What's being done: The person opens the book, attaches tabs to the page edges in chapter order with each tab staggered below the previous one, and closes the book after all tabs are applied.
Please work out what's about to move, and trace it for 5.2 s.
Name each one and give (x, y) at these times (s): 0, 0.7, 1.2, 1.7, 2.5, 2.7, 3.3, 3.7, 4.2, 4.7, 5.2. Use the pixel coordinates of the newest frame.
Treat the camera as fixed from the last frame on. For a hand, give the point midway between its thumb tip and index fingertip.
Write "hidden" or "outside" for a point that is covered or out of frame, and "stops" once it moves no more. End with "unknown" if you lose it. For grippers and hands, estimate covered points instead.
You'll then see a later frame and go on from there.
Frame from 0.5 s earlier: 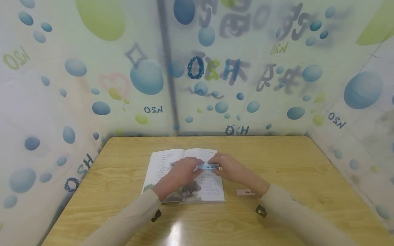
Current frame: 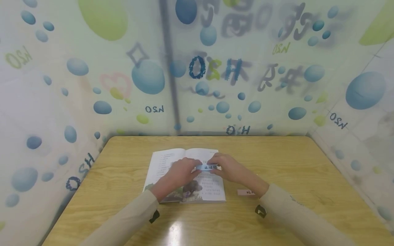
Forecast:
single blue sticky tab: hidden hidden hidden hidden hidden hidden hidden hidden hidden (208, 168) (223, 156)
right hand: (205, 169) (206, 168) (206, 168) (206, 168) (206, 169) (206, 169) (207, 170) (206, 169) (205, 168) (206, 168) (222, 158)

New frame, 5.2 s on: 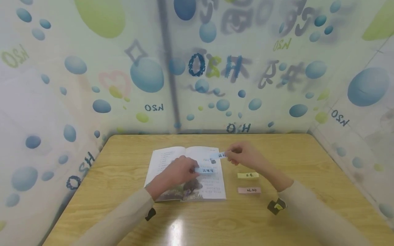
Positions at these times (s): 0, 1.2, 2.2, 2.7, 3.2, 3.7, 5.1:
blue sticky tab pad: (205, 170) (218, 209) (217, 212) stops
single blue sticky tab: (223, 155) (232, 158) (229, 159) (229, 159) (228, 157) (226, 156) (224, 163)
left hand: (196, 174) (207, 210) (201, 194) (191, 183) (191, 179) (192, 179) (202, 166)
right hand: (222, 157) (235, 158) (232, 159) (231, 159) (230, 158) (227, 156) (226, 163)

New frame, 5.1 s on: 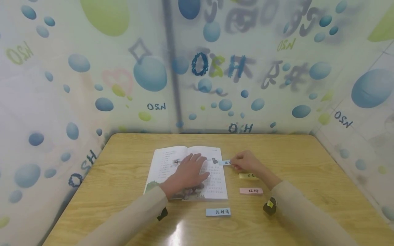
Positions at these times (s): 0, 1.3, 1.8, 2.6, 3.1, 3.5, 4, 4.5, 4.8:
left hand: (204, 166) (214, 157) (214, 158) (213, 158) (213, 159) (213, 159) (213, 157) (212, 162) (210, 166)

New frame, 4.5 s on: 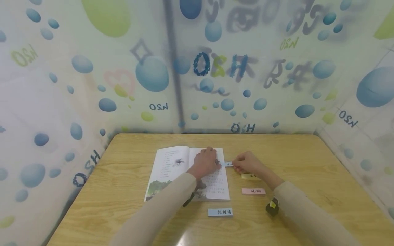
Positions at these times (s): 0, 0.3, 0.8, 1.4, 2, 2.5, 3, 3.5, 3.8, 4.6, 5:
left hand: (214, 162) (212, 166) (199, 177) (197, 178) (197, 177) (198, 178) (200, 188) (201, 187) (200, 186) (204, 184) (202, 182)
right hand: (229, 165) (230, 165) (235, 157) (221, 165) (213, 192) (215, 193) (215, 192) (217, 186) (219, 185) (221, 180) (229, 172)

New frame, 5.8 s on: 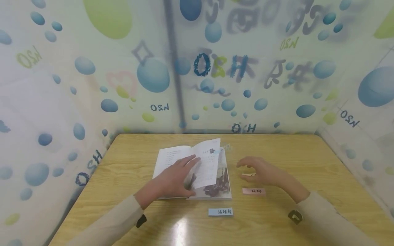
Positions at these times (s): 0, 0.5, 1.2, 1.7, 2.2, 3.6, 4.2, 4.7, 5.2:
single blue sticky tab: (223, 149) (206, 136) (205, 136) (212, 139) (210, 141) (174, 143) (153, 163) stops
left hand: (195, 176) (189, 164) (186, 159) (191, 170) (194, 174) (191, 174) (183, 178) stops
right hand: (236, 173) (234, 175) (232, 178) (231, 178) (231, 178) (214, 190) (216, 194) (216, 192) (217, 190)

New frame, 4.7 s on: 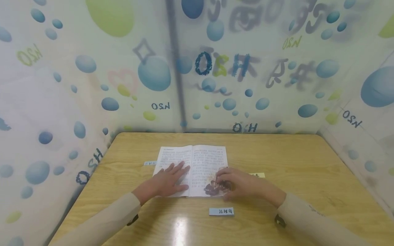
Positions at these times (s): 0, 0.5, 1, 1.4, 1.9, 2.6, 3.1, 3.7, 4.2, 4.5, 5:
right hand: (216, 192) (218, 190) (222, 188) (222, 185) (222, 184) (223, 179) (224, 174) (232, 169) (232, 172) stops

